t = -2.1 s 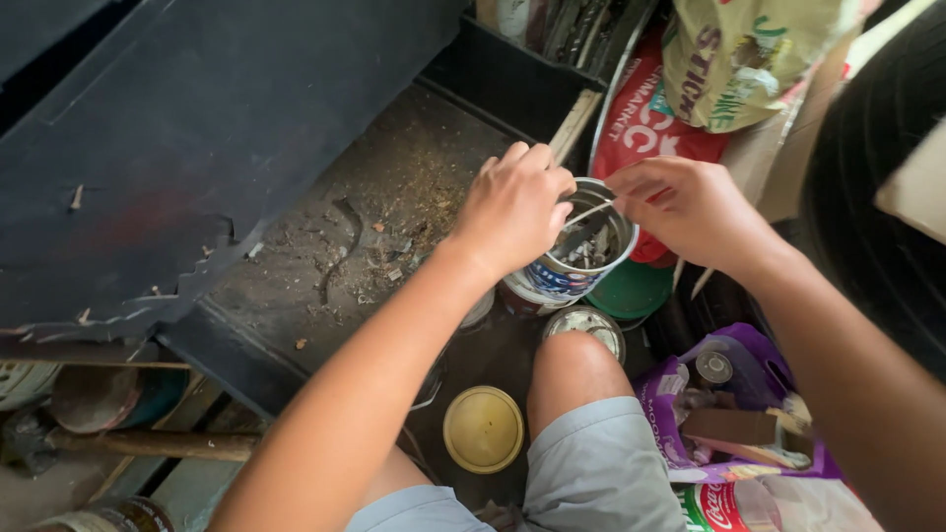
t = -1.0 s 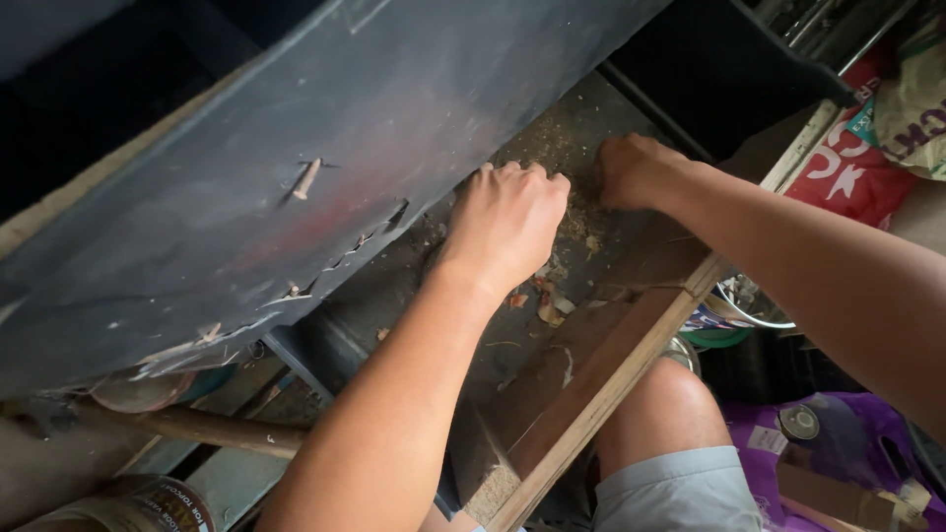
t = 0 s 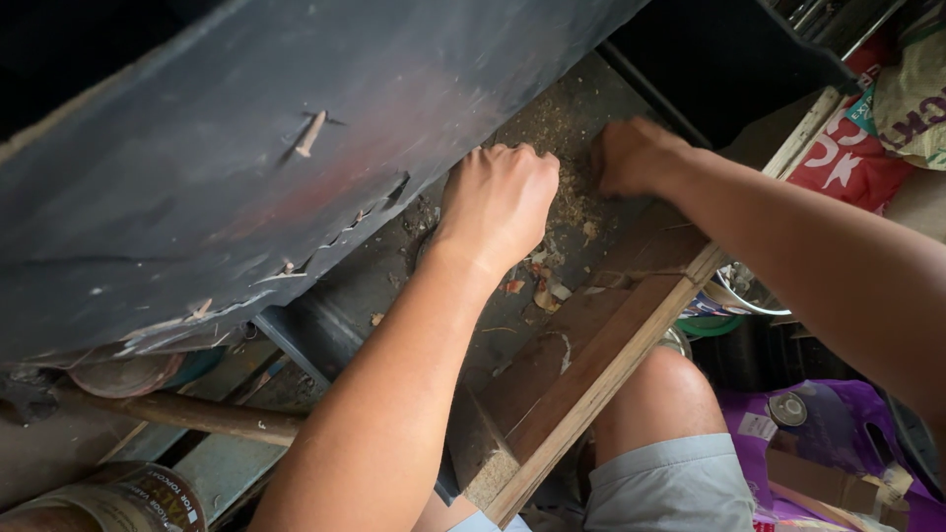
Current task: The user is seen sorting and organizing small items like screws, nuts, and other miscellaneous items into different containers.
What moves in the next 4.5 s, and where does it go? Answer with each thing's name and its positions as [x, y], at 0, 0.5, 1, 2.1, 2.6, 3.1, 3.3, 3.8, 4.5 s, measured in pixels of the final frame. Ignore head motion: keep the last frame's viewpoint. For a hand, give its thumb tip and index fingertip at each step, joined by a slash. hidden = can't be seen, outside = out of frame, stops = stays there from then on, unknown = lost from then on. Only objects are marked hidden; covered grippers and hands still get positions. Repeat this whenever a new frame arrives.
small dark nail: hidden hidden hidden [572, 167] [588, 151] [568, 162] [580, 160] [575, 159] hidden
left hand: [512, 187]/[529, 192] [512, 183]/[522, 196] [512, 183]/[525, 194] [551, 184]/[553, 174] [584, 166]/[576, 162] [562, 167]/[560, 164] [568, 172]/[569, 165] [578, 170]/[565, 173] [623, 226]/[632, 200]
right hand: [596, 189]/[595, 172] [586, 200]/[587, 188] [584, 207]/[588, 192] [589, 165]/[585, 160] [605, 151]/[597, 148] [621, 158]/[606, 154] [604, 168]/[591, 157] [596, 156]/[585, 147] [807, 231]/[807, 208]

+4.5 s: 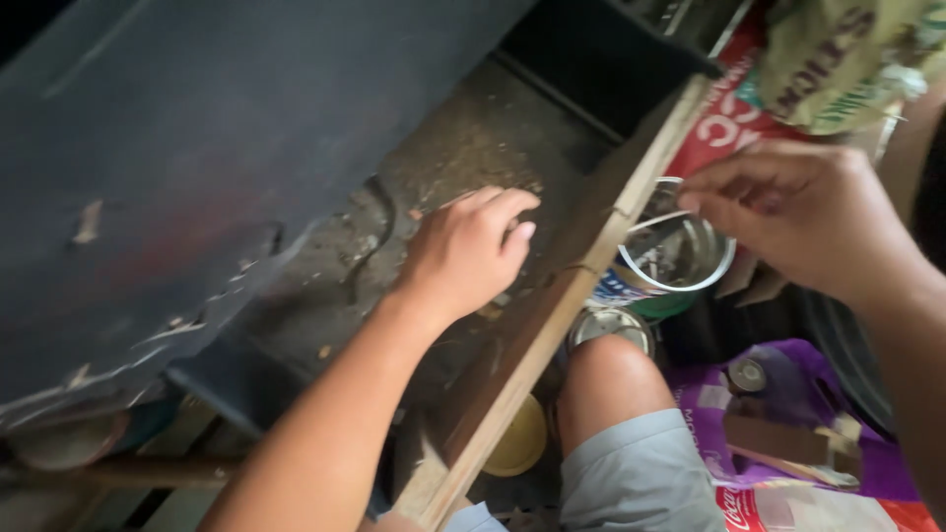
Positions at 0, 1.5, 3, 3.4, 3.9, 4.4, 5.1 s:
left hand: [527, 226]/[533, 200] [528, 220]/[522, 224] [541, 208]/[545, 213] [541, 213]/[542, 218] [546, 230]/[535, 237] [555, 239]/[537, 244] [542, 239]/[529, 244]
right hand: [692, 205]/[692, 183] [572, 153]/[570, 153] [573, 155]/[571, 153] [575, 152]/[573, 151] [584, 152]/[581, 152] stops

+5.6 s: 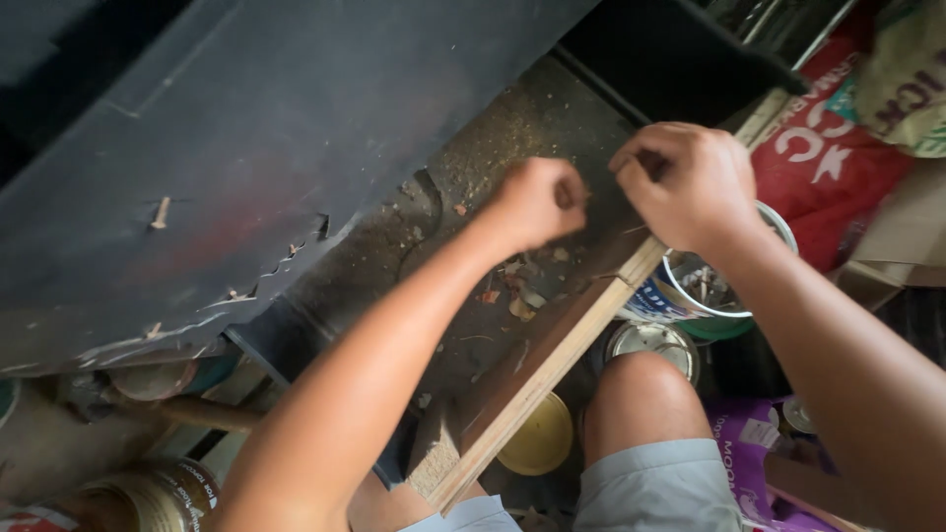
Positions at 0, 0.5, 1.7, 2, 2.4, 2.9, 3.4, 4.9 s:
left hand: [578, 215]/[576, 203] [727, 196]/[718, 188] [468, 218]/[477, 216] [474, 205]/[482, 207] [470, 203]/[480, 203] [472, 198]/[481, 195] [471, 198]/[481, 196] [571, 210]/[565, 156]
right hand: [629, 168]/[621, 164] [855, 142]/[834, 117] [586, 168]/[569, 163] [576, 189]/[566, 187] [576, 198]/[574, 185] [580, 198]/[573, 192] [574, 171]/[571, 153] [618, 155]/[610, 148]

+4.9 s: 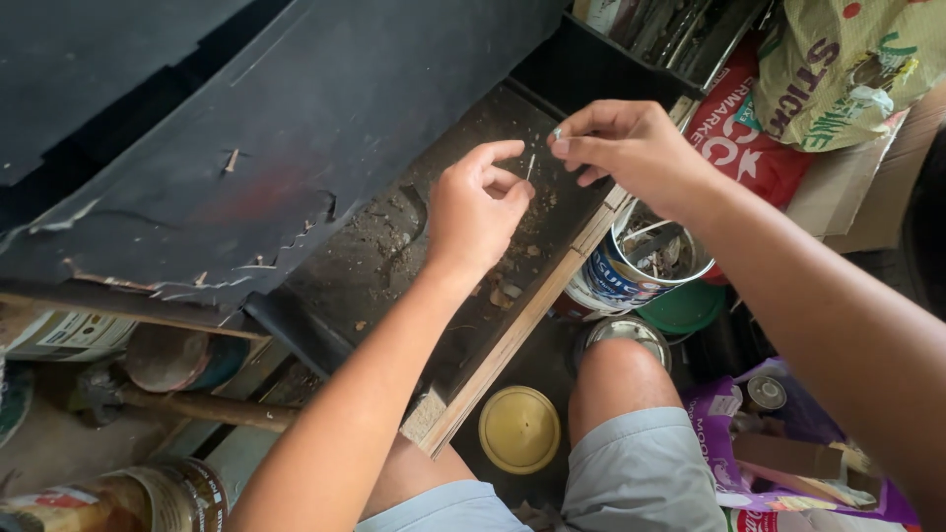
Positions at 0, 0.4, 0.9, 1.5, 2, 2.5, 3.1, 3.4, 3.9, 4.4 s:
small dark screw: hidden hidden hidden hidden hidden hidden hidden [475, 162] [492, 154] [486, 162]
left hand: [529, 188]/[522, 148] [524, 189]/[529, 168] [651, 216]/[667, 192] [470, 206]/[468, 202] [440, 191]/[451, 188] [433, 191]/[446, 188] [438, 191]/[448, 187] [438, 189]/[449, 176] [484, 180]/[476, 163] [474, 169]/[477, 173]
right hand: [560, 144]/[556, 141] [567, 165]/[574, 157] [692, 217]/[690, 193] [542, 173]/[532, 165] [504, 178]/[515, 161] [511, 171]/[508, 153] [515, 170]/[490, 167] [480, 156]/[475, 159] [502, 148]/[495, 146] [498, 153]/[491, 158]

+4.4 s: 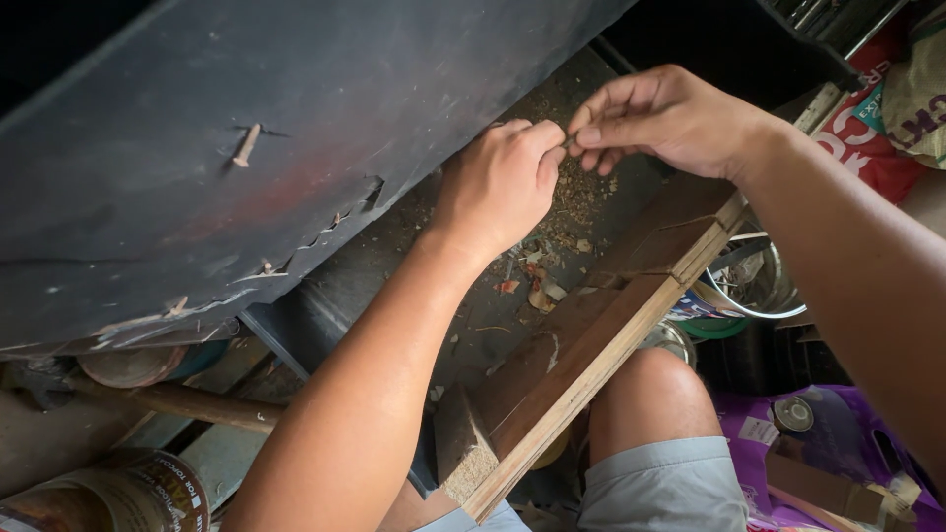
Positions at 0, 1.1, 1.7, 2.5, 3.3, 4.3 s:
left hand: [553, 151]/[553, 155] [472, 165]/[469, 156] [463, 188]/[470, 185] [484, 203]/[485, 195] [469, 186]/[469, 182] [509, 209]/[523, 205]
right hand: [589, 134]/[573, 136] [565, 220]/[566, 208] [525, 259]/[525, 250] [552, 254]/[536, 247] [531, 238]/[530, 227] [793, 249]/[806, 210]

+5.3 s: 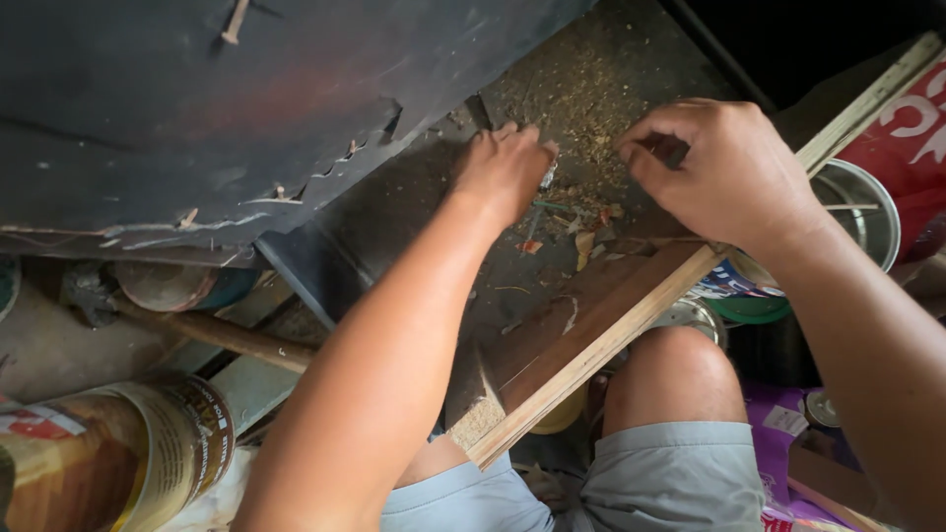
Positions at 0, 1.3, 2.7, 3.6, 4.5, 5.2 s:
left hand: [513, 171]/[551, 142] [509, 178]/[513, 182] [524, 188]/[537, 180] [546, 194]/[545, 203] [518, 170]/[521, 164] [523, 162]/[527, 149]
right hand: [628, 157]/[629, 141] [625, 154]/[627, 146] [610, 209]/[595, 200] [625, 181]/[626, 167] [598, 203]/[603, 187] [583, 213]/[578, 210]

